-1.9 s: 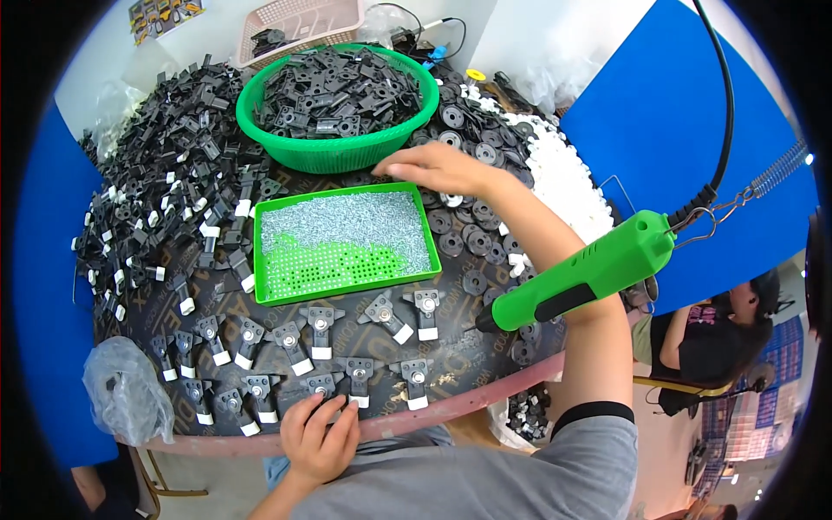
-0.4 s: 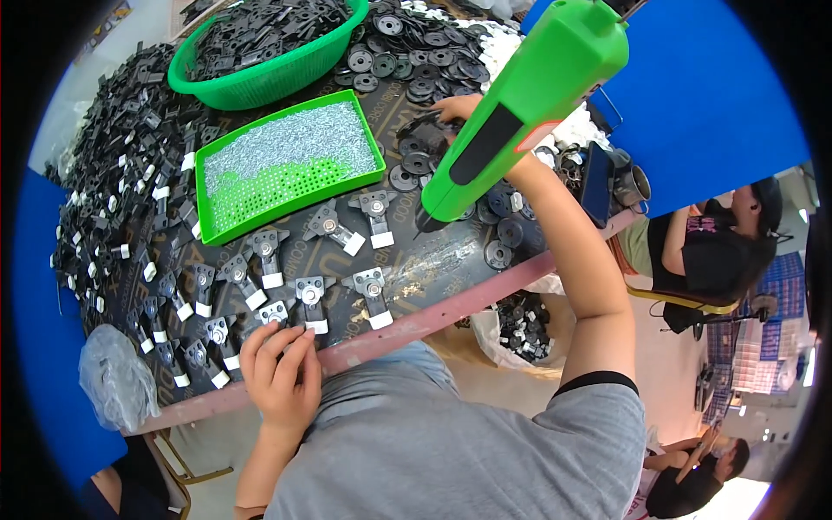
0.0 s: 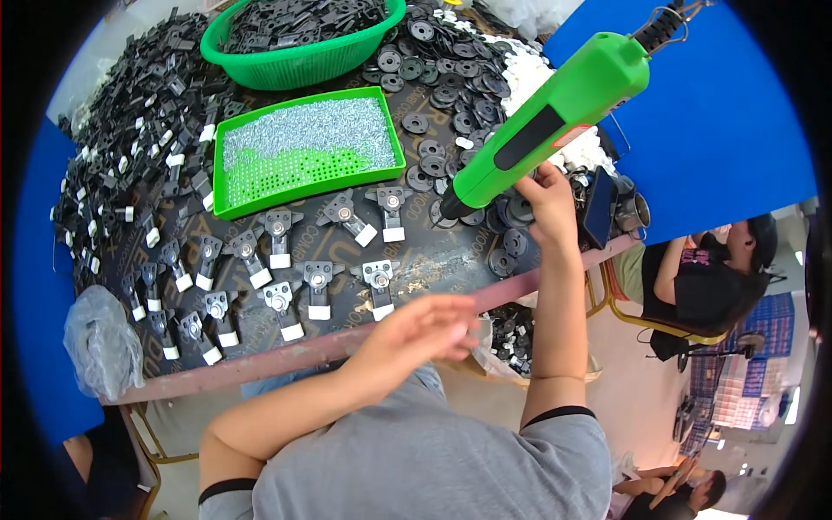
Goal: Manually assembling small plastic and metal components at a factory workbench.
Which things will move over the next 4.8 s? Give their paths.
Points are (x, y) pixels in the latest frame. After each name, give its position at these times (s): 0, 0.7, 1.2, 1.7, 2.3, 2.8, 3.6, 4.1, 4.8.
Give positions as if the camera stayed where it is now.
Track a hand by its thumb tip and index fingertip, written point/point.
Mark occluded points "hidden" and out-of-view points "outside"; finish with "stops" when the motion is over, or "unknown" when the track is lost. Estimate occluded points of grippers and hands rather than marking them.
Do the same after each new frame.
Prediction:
handful of black plastic discs: (523, 203) (493, 291) (378, 321) (322, 292) (277, 311) (304, 327) (308, 330) (309, 327) (311, 323)
black plastic disc: hidden hidden hidden (364, 221) (415, 205) (411, 200) (399, 199) stops
left hand: (458, 331)/(473, 304) (465, 249)/(502, 256) (346, 279)/(384, 266) (288, 252)/(333, 235) (243, 270)/(294, 251) (277, 283)/(326, 273) (283, 289)/(331, 275) unknown
right hand: (508, 170)/(514, 161) (477, 283)/(507, 261) (349, 349)/(373, 273) (383, 240)/(383, 199) (429, 184)/(425, 190) (419, 192)/(418, 173) (406, 206)/(411, 182) (398, 221)/(407, 196) (338, 286)/(351, 273)

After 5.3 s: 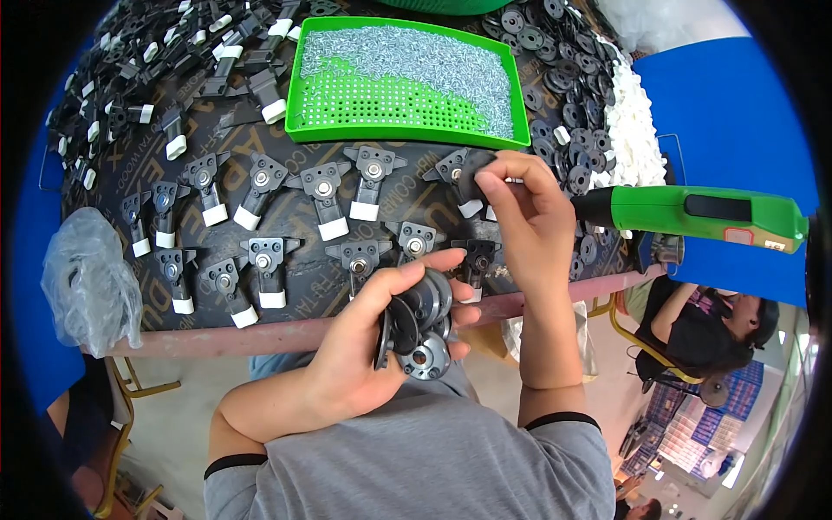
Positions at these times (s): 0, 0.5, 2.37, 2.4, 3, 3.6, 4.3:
handful of black plastic discs: (415, 322) (415, 328) (433, 351) (436, 352) (430, 335) (420, 359) (432, 369)
black plastic disc: (478, 174) (459, 169) stops
black plastic disc: hidden hidden (530, 255) (525, 258) (493, 301) (462, 339) (480, 261)
left hand: (406, 261)/(454, 257) (409, 270)/(455, 262) (443, 293)/(472, 307) (448, 296)/(475, 310) (467, 334)/(462, 329) (452, 333)/(459, 341) (452, 319)/(474, 334)
right hand: (488, 177)/(490, 174) (476, 158)/(471, 144) (537, 276)/(551, 256) (521, 281)/(546, 255) (482, 363)/(478, 344) (484, 301)/(497, 280) (480, 289)/(500, 240)

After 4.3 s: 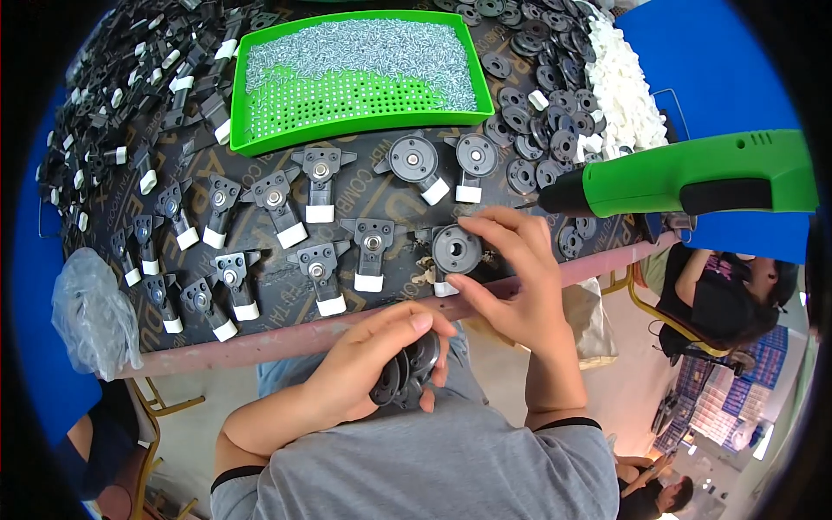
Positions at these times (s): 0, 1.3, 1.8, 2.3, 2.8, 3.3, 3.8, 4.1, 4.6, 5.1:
handful of black plastic discs: (406, 370) (348, 359) (364, 399) (358, 393) (328, 361) (312, 395) (322, 416) (318, 411) (311, 411) (316, 398)
black plastic disc: (456, 248) hidden hidden hidden hidden hidden (433, 241) hidden hidden hidden
black plastic disc: hidden (405, 282) (377, 240) (375, 243) (366, 235) stops
black plastic disc: hidden hidden hidden hidden (306, 336) (293, 308) (302, 273) (312, 272) (316, 269) (322, 340)
left hand: (421, 316)/(452, 329) (365, 319)/(373, 272) (402, 387)/(424, 369) (392, 378)/(415, 356) (332, 345)/(343, 262) (327, 333)/(349, 315) (357, 367)/(383, 368) (351, 366)/(374, 364) (345, 378)/(365, 354) (339, 360)/(327, 361)
right hand: (459, 279)/(471, 223) (441, 273)/(432, 281) (369, 268)/(379, 211) (362, 271)/(377, 212) (362, 329)/(373, 301) (352, 303)/(373, 297) (366, 294)/(350, 279) (368, 292)/(360, 275) (354, 276)/(354, 264) (341, 328)/(342, 296)

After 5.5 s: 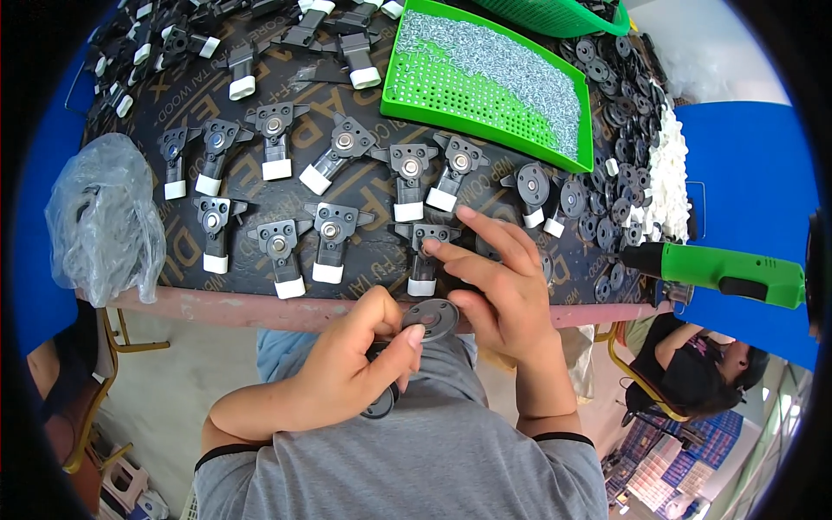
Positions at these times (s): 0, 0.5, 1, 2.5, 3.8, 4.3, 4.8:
handful of black plastic discs: (378, 383) (378, 371) (349, 375) (395, 355) (339, 255) (292, 96) (286, 126)
black plastic disc: (429, 320) (434, 294) (431, 248) stops
black plastic disc: hidden hidden hidden (462, 314) (461, 161) stops
black plastic disc: hidden hidden hidden hidden hidden (343, 84) (375, 134)
left hand: (418, 336)/(396, 341) (419, 314)/(410, 315) (384, 296)/(404, 304) (419, 289)/(447, 313) (343, 256)/(367, 171) (347, 79)/(353, 44) (350, 121)/(344, 118)
right hand: (442, 297)/(455, 271) (437, 322)/(438, 269) (436, 279)/(436, 222) (458, 352)/(491, 318) (463, 188)/(476, 146) (473, 149)/(483, 106) (400, 129)/(395, 89)

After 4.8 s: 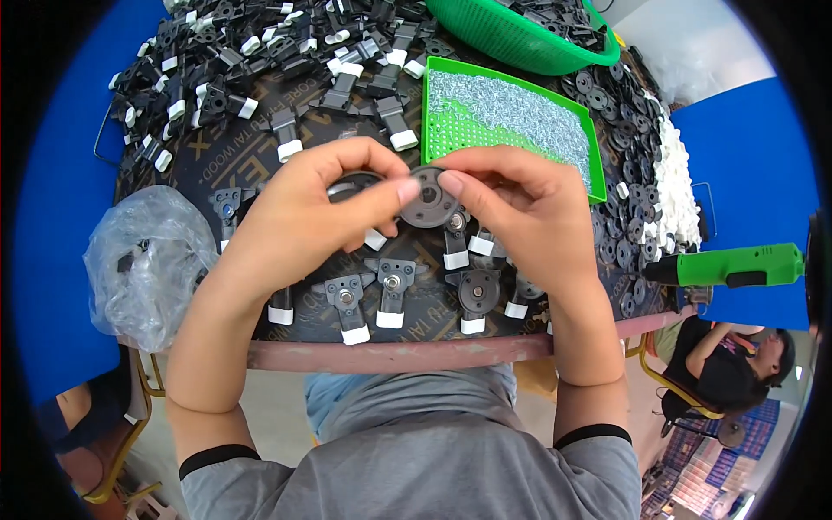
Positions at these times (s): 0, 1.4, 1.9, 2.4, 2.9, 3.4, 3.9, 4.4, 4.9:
handful of black plastic discs: (351, 192) (346, 161) (344, 174) (354, 204) (347, 181) (310, 139) (310, 139) hidden hidden
black plastic disc: (428, 196) (455, 222) stops
black plastic disc: hidden hidden (396, 163) (419, 164) (403, 193) (396, 204) (395, 197) (397, 203) (385, 200)
left hand: (410, 189)/(400, 184) (352, 138)/(371, 117) (403, 172)/(393, 178) (391, 125)/(411, 172) (398, 173)/(402, 161) (332, 136)/(346, 115) (307, 147)/(343, 116) (352, 217)/(372, 158) (312, 147)/(340, 109)
right hand: (449, 191)/(441, 156) (477, 247)/(448, 202) (488, 215)/(480, 163) (454, 201)/(457, 180) (429, 219)/(407, 168) (408, 227)/(408, 177) (408, 220)/(398, 169) (417, 226)/(392, 177) (543, 240)/(545, 191)

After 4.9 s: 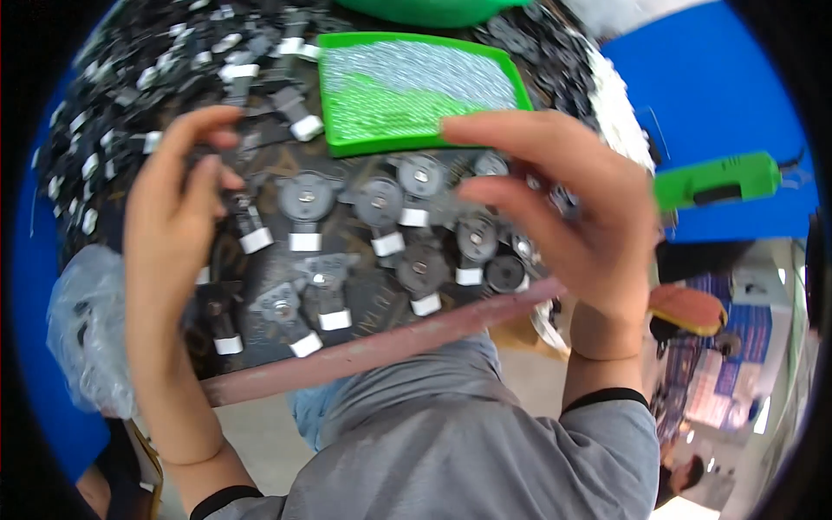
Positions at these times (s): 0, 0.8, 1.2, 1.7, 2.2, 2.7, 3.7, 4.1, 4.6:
black plastic disc: (504, 273) (521, 261) (513, 253) (518, 252) (524, 251) (528, 253) hidden hidden hidden
black plastic disc: (199, 169) (183, 158) (189, 161) (197, 162) (198, 162) (210, 159) (334, 214) (334, 213) (356, 229)
left hand: (219, 158)/(241, 111) (198, 139)/(210, 92) (201, 145)/(214, 98) (207, 146)/(224, 100) (208, 147)/(226, 101) (218, 149)/(245, 99) (321, 170)/(349, 158) (331, 214)/(337, 170) (338, 243)/(343, 157)
right hand: (484, 199)/(473, 142) (539, 260)/(543, 266) (532, 249)/(537, 256) (538, 252)/(550, 248) (518, 281)/(536, 232) (519, 278)/(540, 232) (352, 226)/(358, 210) (354, 264)/(358, 181) (360, 269)/(376, 190)

